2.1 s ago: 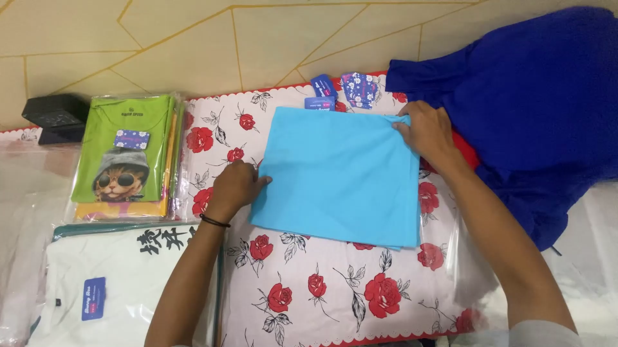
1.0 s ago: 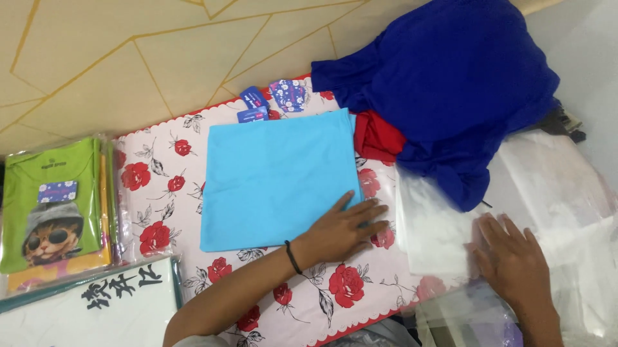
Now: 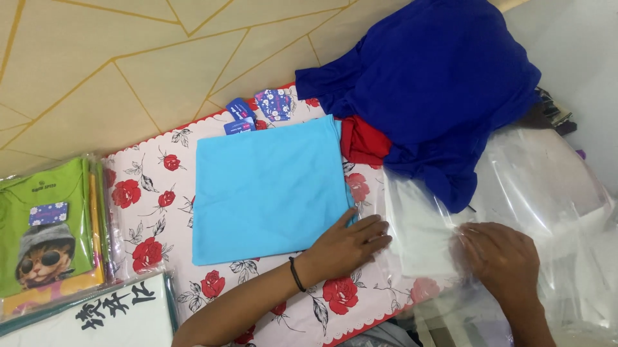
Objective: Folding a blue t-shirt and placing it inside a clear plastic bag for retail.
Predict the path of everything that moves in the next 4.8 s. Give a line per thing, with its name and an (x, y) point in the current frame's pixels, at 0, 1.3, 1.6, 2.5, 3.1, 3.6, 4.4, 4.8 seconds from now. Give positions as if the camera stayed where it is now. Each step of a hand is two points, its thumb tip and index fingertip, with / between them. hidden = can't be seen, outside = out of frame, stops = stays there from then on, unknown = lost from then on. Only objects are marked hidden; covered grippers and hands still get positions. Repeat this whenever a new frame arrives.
clear plastic bag: (468, 231) (466, 232) (463, 232) (428, 246) (327, 233) (281, 233) (198, 251) (184, 253)
left hand: (372, 256)/(388, 238) (386, 240)/(407, 228) (380, 239)/(407, 234) (327, 221)/(335, 228) (245, 180)/(264, 188) (165, 205)/(204, 192) (58, 242)/(71, 205) (52, 258)/(50, 213)
right hand: (464, 230)/(462, 233) (447, 246)/(447, 226) (450, 246)/(450, 219) (430, 243)/(431, 219) (397, 238)/(394, 216) (377, 240)/(372, 217) (330, 259)/(316, 230) (331, 260)/(315, 231)

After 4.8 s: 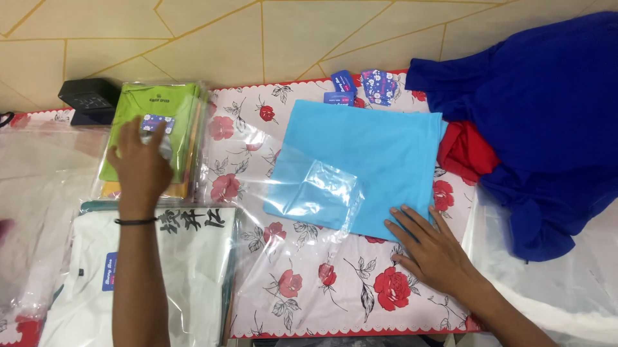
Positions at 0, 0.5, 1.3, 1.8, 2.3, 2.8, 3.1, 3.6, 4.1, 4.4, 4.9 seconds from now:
light blue t-shirt: (356, 171) (356, 171) (356, 171) (356, 171) (356, 171) (356, 171) (355, 170) (355, 171) (363, 174) (363, 175) (369, 201)
clear plastic bag: (256, 198) (261, 202) (278, 193) (280, 191) (271, 193) (217, 185) (199, 179) (170, 177) stops
left hand: (154, 162)/(164, 124) (301, 210)/(291, 175) (305, 188)/(299, 159) (283, 181)/(291, 161) (264, 169)/(276, 152) (265, 186)/(251, 157) (252, 186)/(240, 149) (215, 180)/(227, 145) (302, 219)/(313, 210) (307, 223)/(312, 218) (333, 259)/(324, 240)
right hand: (391, 256)/(386, 222) (355, 245)/(342, 219) (349, 200)/(348, 171) (353, 187)/(342, 187) (356, 185)/(346, 173) (386, 138)/(386, 117) (394, 130)/(402, 110) (402, 128)/(416, 119) (413, 147)/(422, 141) (416, 148)/(421, 139) (412, 167)/(425, 156)

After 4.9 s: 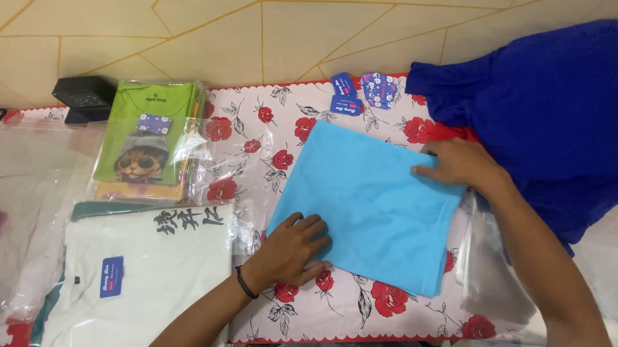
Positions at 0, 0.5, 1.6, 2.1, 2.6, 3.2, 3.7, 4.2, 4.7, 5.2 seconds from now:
light blue t-shirt: (369, 206) (372, 208) (368, 205) (367, 207) (367, 206) (360, 227) (360, 234) (359, 236) (360, 236) (368, 228)
left hand: (332, 266)/(323, 246) (329, 235)/(326, 195) (324, 135)/(327, 118) (312, 143)/(316, 133) (311, 143)/(316, 130) (286, 205)/(292, 195) (275, 238)/(283, 235) (271, 243)/(279, 239) (272, 246)/(282, 234) (285, 227)/(291, 224)
right hand: (413, 172)/(426, 161) (377, 157)/(388, 144) (437, 179)/(443, 169) (451, 193)/(453, 174) (436, 195)/(446, 171) (436, 240)/(433, 246) (441, 272)/(425, 271) (431, 279)/(422, 276) (410, 300)/(410, 270) (425, 273)/(426, 261)

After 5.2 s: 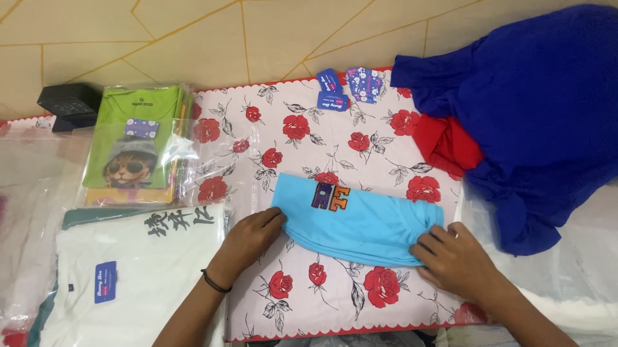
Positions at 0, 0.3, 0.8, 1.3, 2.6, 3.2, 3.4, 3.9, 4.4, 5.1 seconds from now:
light blue t-shirt: (358, 221) (371, 208) (375, 206) (386, 190) (399, 178) (344, 195) (342, 195) (332, 190) (322, 187) (345, 200)
clear plastic bag: (154, 183) (154, 183) (154, 183) (157, 183) (207, 180) (223, 158) (222, 158) (224, 159) (226, 161) (252, 166)
left hand: (276, 224)/(283, 220) (289, 207)/(297, 204) (298, 200)/(304, 191) (264, 185)/(234, 165) (267, 174)/(270, 166) (250, 170)/(259, 155) (253, 172)/(261, 155) (262, 174)/(270, 156) (272, 181)/(281, 161) (261, 209)/(220, 185)
right hand: (416, 263)/(417, 250) (391, 262)/(399, 217) (320, 212)/(321, 178) (389, 175)/(367, 154) (409, 152)/(389, 126) (314, 188)/(307, 177) (303, 193)/(285, 169) (285, 181)/(270, 166) (272, 187)/(257, 167) (301, 193)/(281, 166)

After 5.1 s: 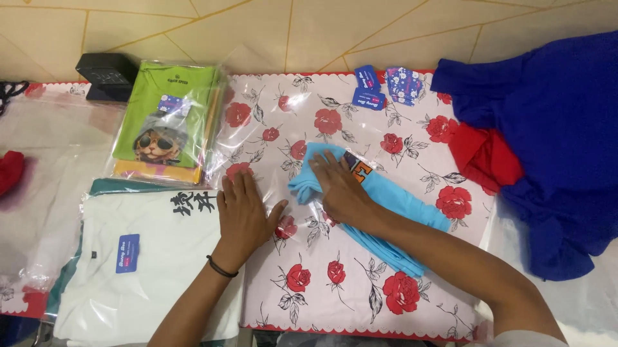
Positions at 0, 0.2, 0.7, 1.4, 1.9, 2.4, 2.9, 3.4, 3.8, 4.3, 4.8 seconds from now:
light blue t-shirt: (371, 204) (366, 201) (357, 200) (347, 192) (345, 191) (334, 191) (327, 186) (332, 183) (322, 178) (337, 191) (322, 178)
clear plastic bag: (282, 159) (283, 157) (284, 154) (285, 154) (287, 153) (289, 150) (288, 153) (293, 153) (293, 156) (311, 166) (307, 163)
left hand: (286, 203)/(247, 174) (290, 206)/(258, 172) (301, 219)/(271, 178) (302, 219)/(264, 172) (303, 221)/(265, 173) (302, 220)/(261, 169) (303, 221)/(261, 171) (269, 201)/(256, 181) (278, 203)/(261, 183) (298, 224)/(277, 192) (298, 222)/(273, 197)
right hand: (326, 191)/(309, 162) (324, 176)/(312, 144) (307, 187)/(291, 157) (300, 179)/(290, 154) (293, 167)/(297, 153) (299, 144)/(300, 133) (291, 129)/(297, 120) (298, 202)/(295, 159) (287, 183)/(275, 158) (308, 199)/(293, 173) (286, 182)/(269, 157)

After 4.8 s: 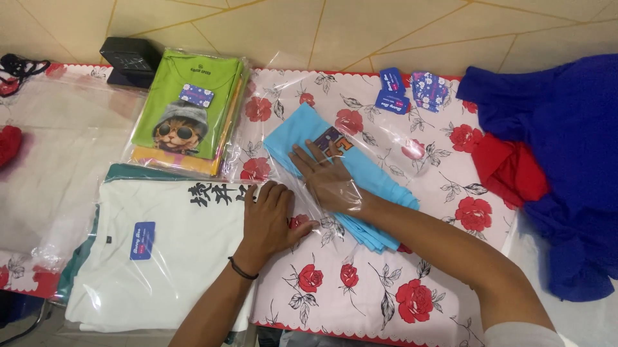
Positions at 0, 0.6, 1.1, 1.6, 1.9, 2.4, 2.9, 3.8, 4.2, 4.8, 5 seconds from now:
light blue t-shirt: (340, 178) (331, 173) (318, 161) (346, 193) (343, 188) (327, 173) (324, 173) (324, 171) (335, 171) (324, 166) (314, 158)
clear plastic bag: (326, 162) (326, 162) (323, 162) (339, 174) (339, 176) (337, 171) (336, 172) (339, 169) (350, 171) (343, 169) (339, 167)
left hand: (314, 222)/(290, 194) (303, 211)/(299, 202) (279, 192)/(263, 175) (307, 217)/(289, 179) (308, 220)/(268, 175) (308, 215)/(266, 171) (291, 195)/(258, 171) (288, 194)/(269, 173) (283, 195)/(275, 178) stops
right hand: (303, 180)/(289, 153) (305, 184)/(289, 163) (300, 170)/(279, 154) (321, 208)/(309, 180) (317, 195)/(303, 176) (302, 186)/(285, 165) (299, 187)/(280, 167) (359, 153)/(359, 135) (362, 178)/(369, 139) (333, 204)/(326, 176) (324, 203)/(317, 170)

